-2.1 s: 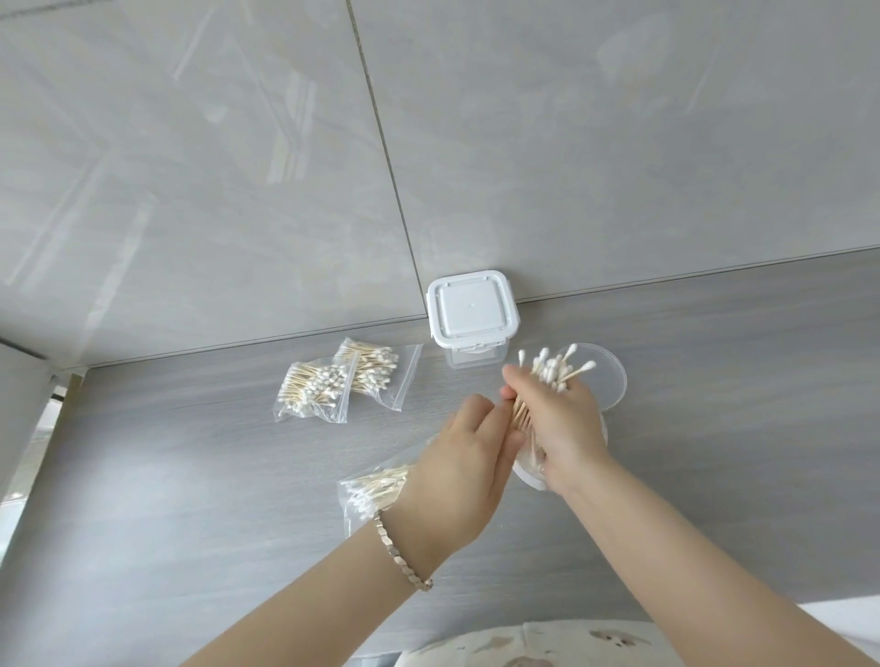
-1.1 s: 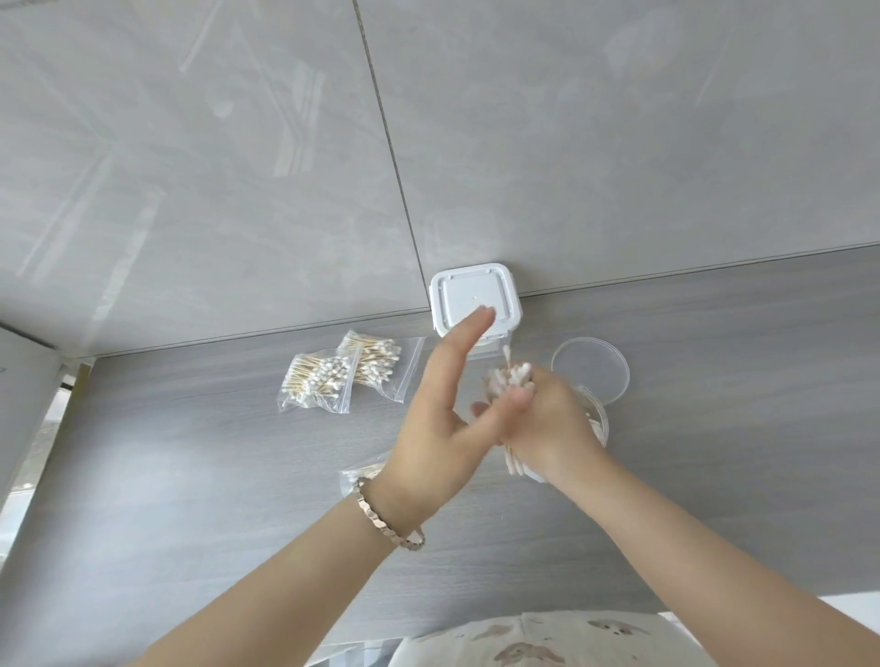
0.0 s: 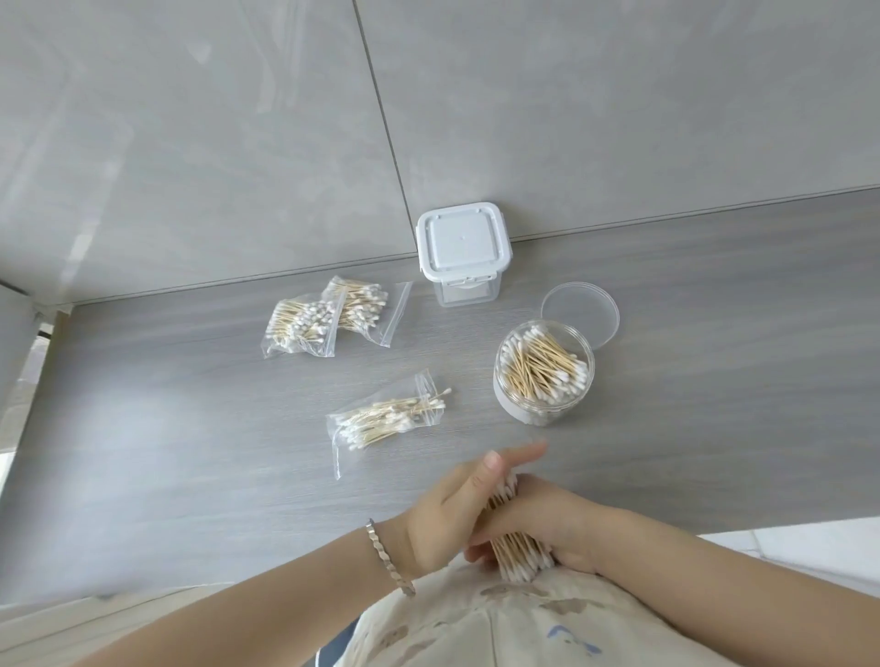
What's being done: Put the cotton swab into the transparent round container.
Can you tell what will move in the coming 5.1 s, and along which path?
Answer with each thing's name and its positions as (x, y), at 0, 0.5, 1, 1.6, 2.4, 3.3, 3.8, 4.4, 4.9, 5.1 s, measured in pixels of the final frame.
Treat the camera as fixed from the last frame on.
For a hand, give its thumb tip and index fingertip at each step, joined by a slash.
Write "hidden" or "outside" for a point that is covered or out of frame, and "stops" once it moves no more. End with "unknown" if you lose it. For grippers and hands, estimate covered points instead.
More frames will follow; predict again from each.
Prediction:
bunch of cotton swabs: (513, 529) (538, 349) (543, 365) hidden hidden hidden hidden hidden hidden hidden
transparent round container: (543, 373) (543, 373) (543, 373) (543, 373) (543, 373) (512, 361) (495, 372) (507, 355) (517, 370) (517, 372)
transparent round lid: (579, 315) (579, 315) (579, 315) (579, 315) (630, 278) (518, 355) (507, 345) (525, 343) (531, 342) (534, 347)
left hand: (501, 443)/(544, 440) (458, 364)/(488, 366) (518, 397)/(519, 347) (534, 385)/(527, 347) (552, 402)/(522, 298) (537, 417)/(533, 304) (508, 427)/(498, 318) (527, 414)/(498, 302) (540, 418)/(520, 308) (528, 421)/(525, 301)
right hand: (458, 548)/(455, 530) (527, 360)/(543, 346) (540, 357)/(546, 331) (524, 413)/(530, 362) (657, 269)/(660, 256) (490, 409)/(518, 268) (485, 407)/(456, 300) (487, 366)/(499, 269) (497, 391)/(474, 279) (505, 376)/(471, 318)

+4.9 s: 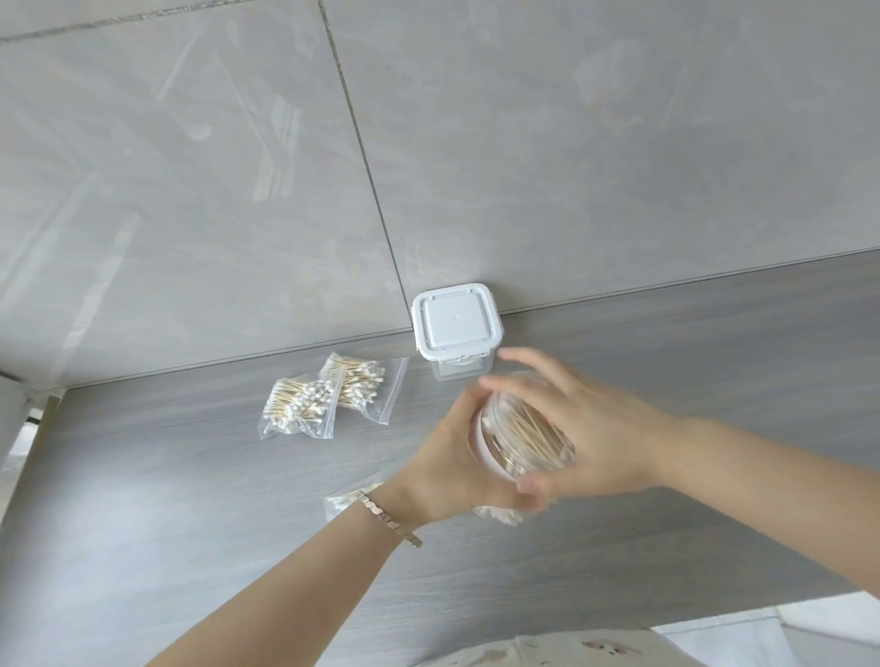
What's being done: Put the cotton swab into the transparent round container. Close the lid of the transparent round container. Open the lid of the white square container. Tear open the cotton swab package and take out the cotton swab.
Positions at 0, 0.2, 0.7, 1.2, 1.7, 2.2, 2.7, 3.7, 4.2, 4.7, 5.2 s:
transparent round container: (517, 454) (518, 455) (515, 416) (536, 317) (550, 321) stops
transparent round lid: (529, 429) (533, 434) (526, 385) (541, 304) (553, 304) stops
clear square container: (461, 363) (461, 363) (461, 363) (461, 359) (527, 442) (533, 458) (531, 455) (519, 423) stops
white square lid: (457, 322) (457, 322) (457, 322) (458, 325) (528, 427) (534, 442) (533, 439) (604, 328) (599, 431) (614, 431) (614, 431)
clear zip bag for cotton swabs: (351, 501) (351, 501) (351, 501) (351, 501) (351, 501) (351, 501) (351, 501) (351, 501) (412, 470) (473, 480) (482, 469)
bunch of cotton swabs: (380, 497) (380, 497) (380, 497) (380, 497) (380, 497) (380, 497) (380, 497) (380, 497) (412, 470) (441, 468) (480, 465)
left hand: (544, 506)/(516, 391) (532, 509)/(520, 385) (528, 459)/(509, 357) (429, 314)/(416, 319) (489, 410)/(483, 412) (490, 421)/(480, 441) (489, 406)/(482, 405) (476, 441)/(419, 382) (424, 480)/(400, 420) (496, 502)/(487, 388) (486, 491)/(477, 477)
right hand: (501, 482)/(471, 368) (507, 469)/(470, 406) (506, 400)/(491, 345) (509, 317)/(530, 298) (557, 376)/(558, 412) (559, 396)/(562, 437) (568, 391)/(563, 417) (605, 344)/(609, 343) (613, 431)/(574, 417) (475, 480)/(471, 482) (485, 476)/(464, 452)

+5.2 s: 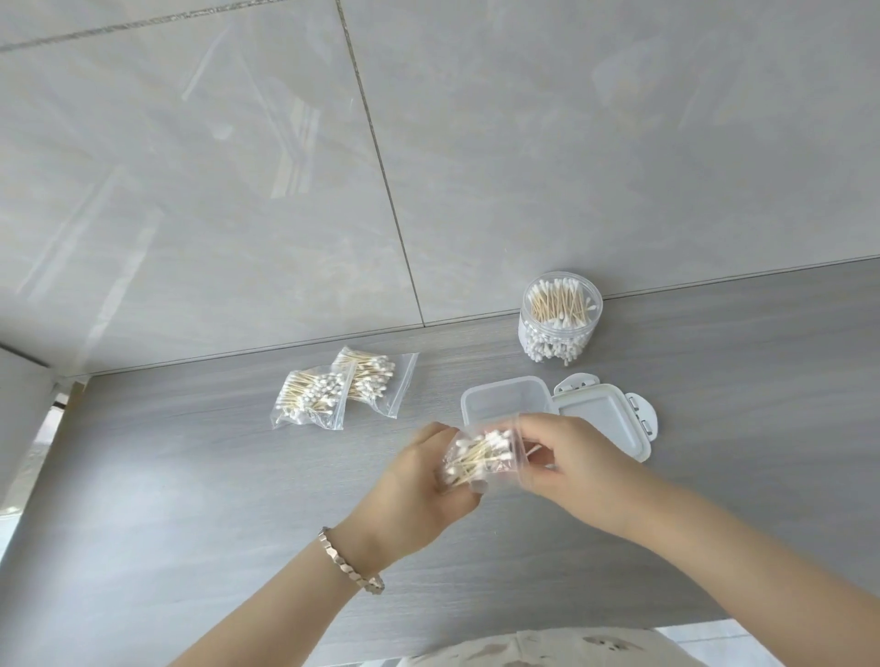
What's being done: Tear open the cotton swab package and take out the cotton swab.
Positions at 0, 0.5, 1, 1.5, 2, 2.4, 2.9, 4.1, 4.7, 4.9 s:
clear zip bag for cotton swabs: (484, 457) (504, 459) (516, 445) (521, 444) (534, 445) (543, 455) (515, 441) (495, 410) (515, 438) (510, 446)
bunch of cotton swabs: (484, 455) (510, 449) (545, 442) (572, 428) (590, 420) (630, 402) (651, 373) (574, 461) (609, 453) (604, 477)
left hand: (490, 483)/(481, 468) (501, 485)/(492, 395) (506, 444)/(517, 437) (537, 444)/(545, 447) (508, 442)/(516, 483) (502, 443)/(517, 467) (505, 431)/(507, 445) (539, 443)/(546, 432) (513, 445)/(521, 440) (499, 456)/(505, 440)
right hand: (488, 467)/(469, 443) (474, 472)/(478, 449) (543, 406)/(546, 429) (515, 421)/(555, 374) (574, 378)/(583, 364) (615, 352)/(630, 346) (647, 314)/(675, 342) (519, 401)/(536, 425) (536, 409)/(577, 433) (524, 450)/(558, 457)

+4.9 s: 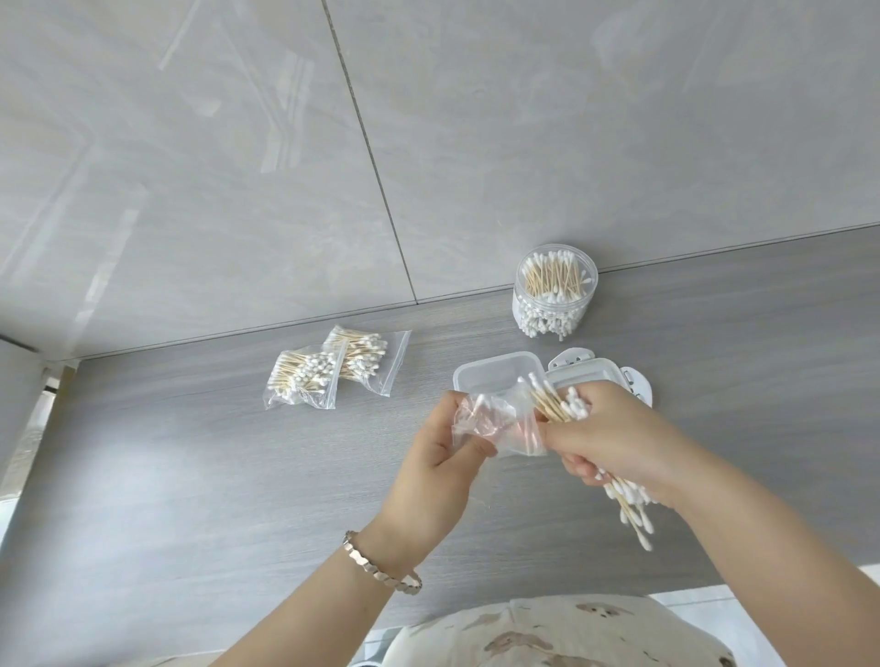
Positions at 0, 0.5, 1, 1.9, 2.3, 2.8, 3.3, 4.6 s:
clear zip bag for cotton swabs: (498, 422) (514, 429) (534, 449) outside outside outside hidden hidden
bunch of cotton swabs: (594, 451) (600, 428) (583, 457) (394, 570) outside outside outside (573, 374)
left hand: (489, 432)/(495, 416) (491, 397)/(518, 417) (508, 427)/(540, 469) outside outside outside outside (553, 380)/(549, 412)
right hand: (514, 426)/(548, 432) (550, 371)/(549, 397) (523, 407)/(536, 435) (342, 525)/(352, 538) outside outside (282, 629)/(291, 657) (537, 322)/(546, 352)

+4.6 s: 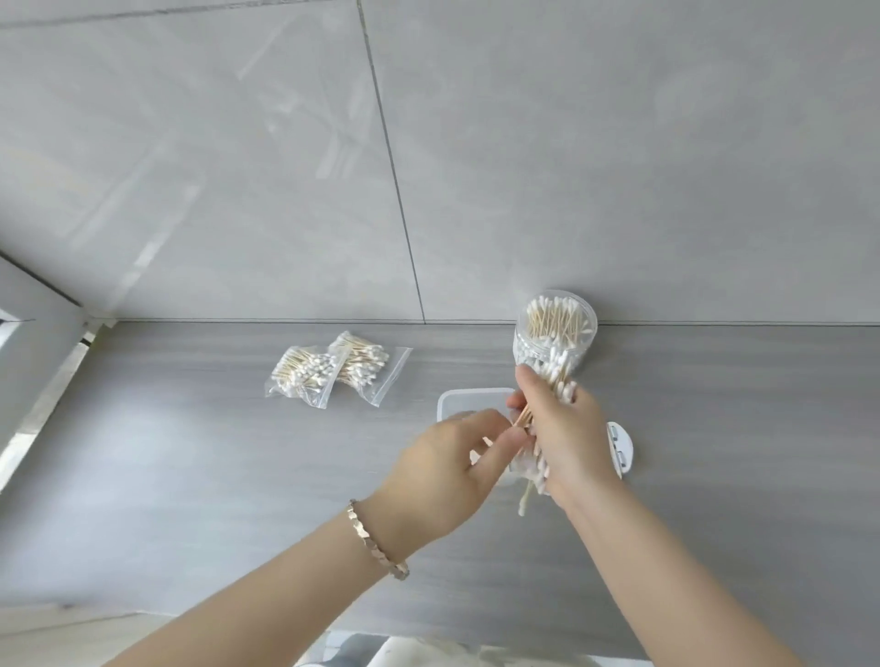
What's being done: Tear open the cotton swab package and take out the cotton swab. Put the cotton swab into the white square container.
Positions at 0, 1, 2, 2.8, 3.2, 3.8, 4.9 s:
bunch of cotton swabs: (539, 419) (483, 404) (443, 601) (446, 601) (450, 606) (460, 556) (463, 439)
left hand: (517, 421)/(511, 451) (466, 391)/(479, 395) (430, 475)/(472, 498) (440, 512)/(486, 515) (460, 542)/(482, 546) (409, 451)/(451, 462) (430, 402)/(427, 413)
right hand: (516, 364)/(518, 393) (438, 366)/(462, 352) (396, 589)/(409, 577) (397, 606)/(409, 603) (402, 599)/(401, 591) (416, 544)/(428, 551) (463, 439)/(472, 449)

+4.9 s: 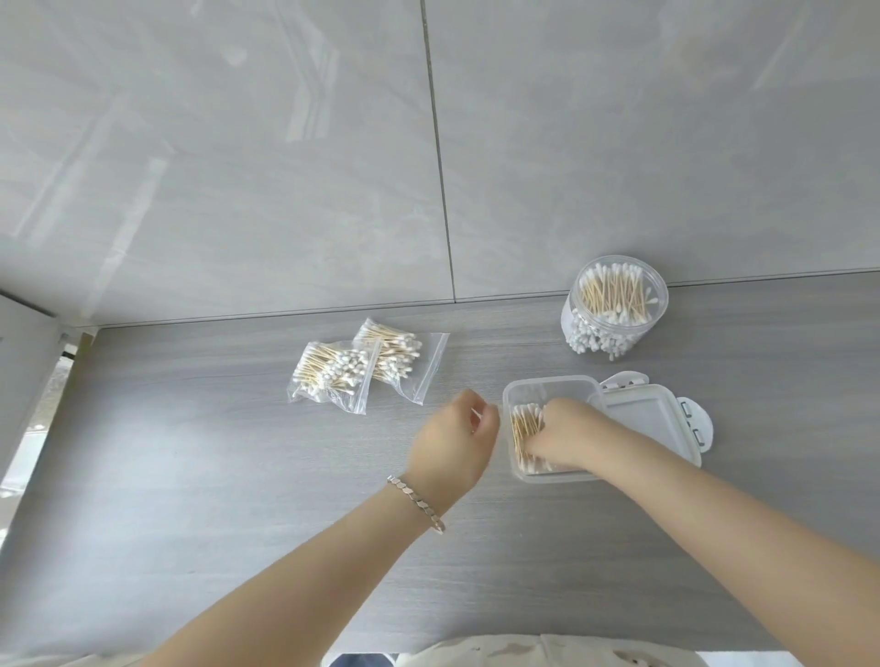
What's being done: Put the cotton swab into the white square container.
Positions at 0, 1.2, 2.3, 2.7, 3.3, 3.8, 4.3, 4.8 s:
bunch of cotton swabs: (531, 439) (553, 480) stops
clear zip bag for cotton swabs: (400, 358) (483, 481) (485, 467) (497, 486) (508, 504) (509, 486) (527, 499) (542, 484)
bunch of cotton swabs: hidden hidden hidden hidden hidden (559, 474) (588, 491) (614, 464)
left hand: (490, 401)/(484, 412) (491, 443)/(490, 465) (529, 571)/(489, 416) (509, 528)/(510, 434) (538, 551)/(536, 450) (533, 526)/(519, 456) (569, 546)/(540, 462) (551, 526)/(528, 469)
right hand: (529, 437)/(544, 451) (486, 442)/(473, 456) (525, 447)/(535, 458) (497, 485)/(494, 503) (495, 525)/(498, 512) (535, 501)/(541, 425) (522, 517)/(508, 463) (590, 405)/(584, 449)

